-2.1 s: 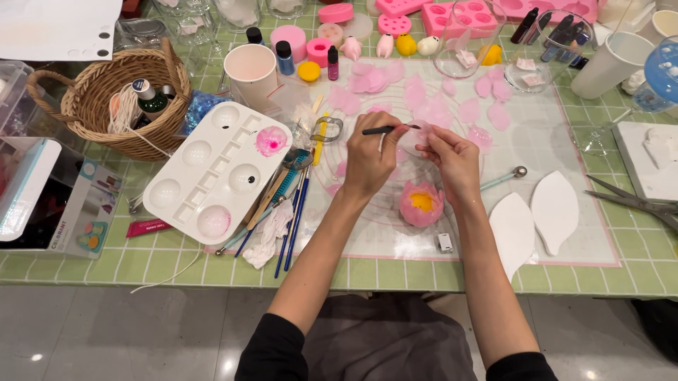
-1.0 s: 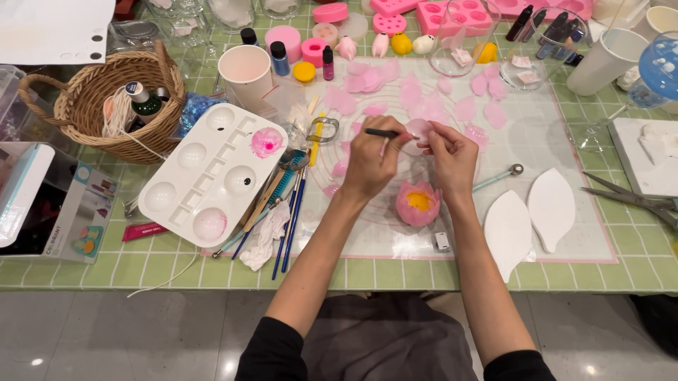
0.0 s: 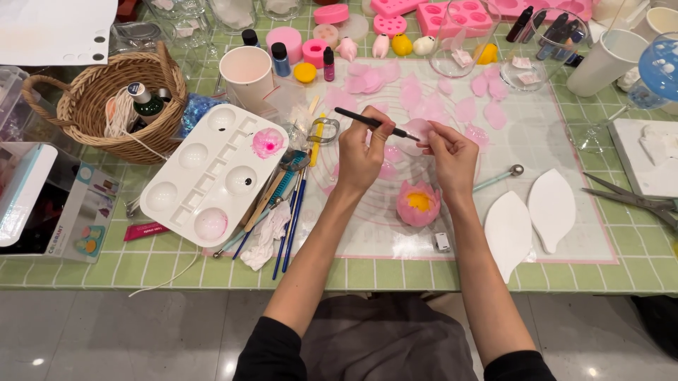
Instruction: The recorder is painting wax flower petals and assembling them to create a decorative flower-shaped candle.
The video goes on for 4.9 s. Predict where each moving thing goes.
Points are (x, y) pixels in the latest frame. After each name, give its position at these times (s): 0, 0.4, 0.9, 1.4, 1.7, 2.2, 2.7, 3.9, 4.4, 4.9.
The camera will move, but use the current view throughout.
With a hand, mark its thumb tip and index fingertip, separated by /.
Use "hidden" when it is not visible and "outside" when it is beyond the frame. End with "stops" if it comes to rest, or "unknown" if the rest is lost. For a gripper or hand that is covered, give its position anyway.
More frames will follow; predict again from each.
right hand: (432, 133)/(429, 123) (432, 133)/(429, 123) (429, 137)/(426, 126) stops

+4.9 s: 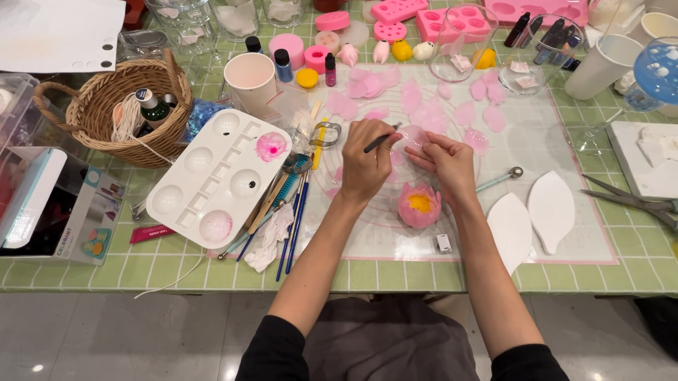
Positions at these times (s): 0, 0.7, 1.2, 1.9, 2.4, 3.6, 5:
black paintbrush: (380, 140) (374, 132) (386, 135) (382, 134) (383, 131) (368, 131) (214, 135)
left hand: (401, 133)/(393, 137) (394, 127)/(390, 131) (402, 133)/(396, 136) (399, 132)/(393, 137) (398, 129)/(394, 133) (387, 124)/(384, 128) (226, 123)/(229, 132)

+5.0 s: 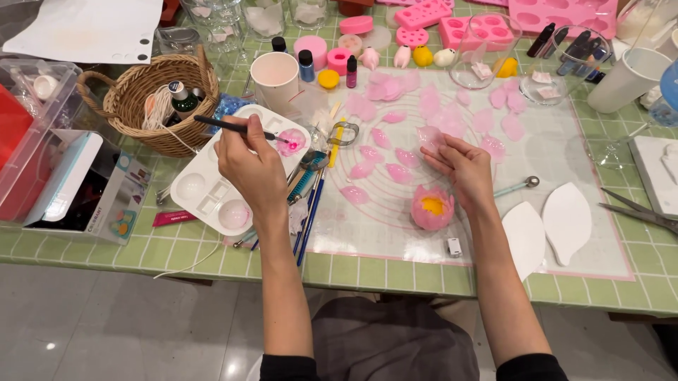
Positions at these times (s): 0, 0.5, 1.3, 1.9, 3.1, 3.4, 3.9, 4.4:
black paintbrush: (243, 129) (267, 113) (403, 122) (393, 125) (373, 119) (375, 116) (383, 120) (377, 117)
left hand: (254, 118)/(256, 128) (287, 104)/(286, 109) (415, 117)/(413, 120) (406, 119)/(404, 124) (385, 113)/(385, 118) (385, 112)/(385, 117) (392, 115)/(392, 121) (387, 112)/(386, 116)

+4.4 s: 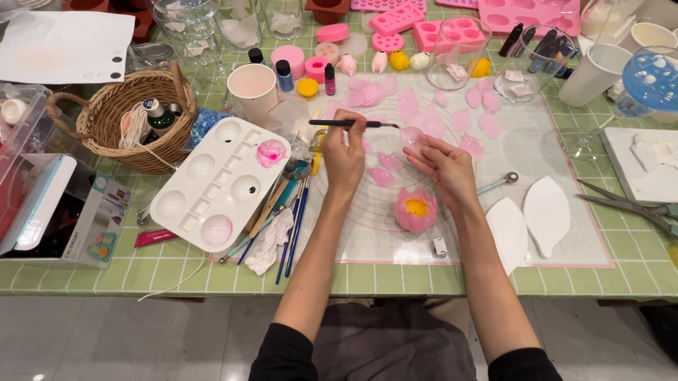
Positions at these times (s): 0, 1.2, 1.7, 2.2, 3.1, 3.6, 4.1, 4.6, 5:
black paintbrush: (353, 123) (371, 134) (361, 133) (375, 138) (373, 141) (376, 140) (371, 137) (370, 135) (357, 133)
left hand: (362, 117)/(362, 121) (381, 130)/(381, 133) (377, 128)/(375, 133) (391, 136)/(386, 139) (391, 138)/(388, 142) (390, 136)/(387, 139) (385, 134)/(383, 138) (382, 131)/(381, 133) (373, 127)/(371, 131)

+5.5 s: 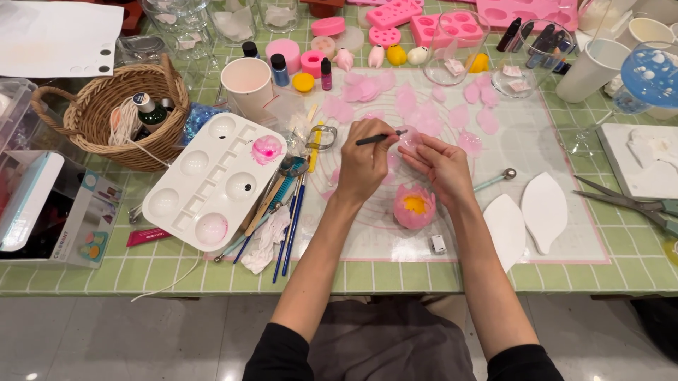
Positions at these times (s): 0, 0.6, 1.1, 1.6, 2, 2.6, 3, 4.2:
black paintbrush: (378, 138) (361, 128) (380, 134) (361, 127) (366, 126) (343, 119) (346, 120) (340, 117)
pink wax petal: (409, 138) (410, 135) (410, 135) (410, 135) (411, 135) (480, 123) (504, 136) (505, 147)
left hand: (395, 132)/(389, 137) (379, 122)/(377, 128) (392, 129)/(388, 134) (377, 122)/(375, 128) (379, 122)/(377, 127) (355, 112)/(354, 118) (357, 113)/(357, 119) (351, 110)/(351, 115)
right hand: (422, 147)/(415, 135) (424, 144)/(419, 132) (424, 145)/(420, 132) (424, 144)/(419, 132) (425, 144)/(420, 132) (490, 128)/(486, 116) (518, 143)/(516, 134) (514, 161)/(522, 160)

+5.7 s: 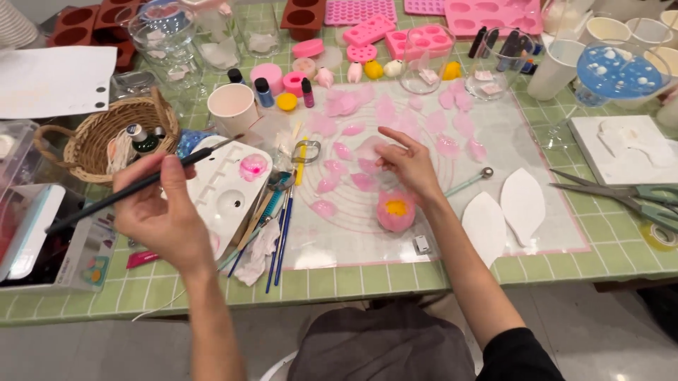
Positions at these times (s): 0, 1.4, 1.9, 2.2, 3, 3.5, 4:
black paintbrush: (143, 184) (193, 168) (304, 124) (345, 128) (354, 139) (343, 142) (340, 139)
pale pink wax petal: (371, 149) (380, 143) (385, 141) stops
left hand: (169, 158)/(163, 161) (205, 161)/(204, 165) (319, 119)/(318, 121) (357, 122)/(356, 125) (368, 136)/(364, 138) (357, 134)/(355, 137) (357, 135)/(355, 137)
right hand: (382, 149)/(380, 133) (394, 148)/(384, 139) (397, 148)/(390, 141) stops

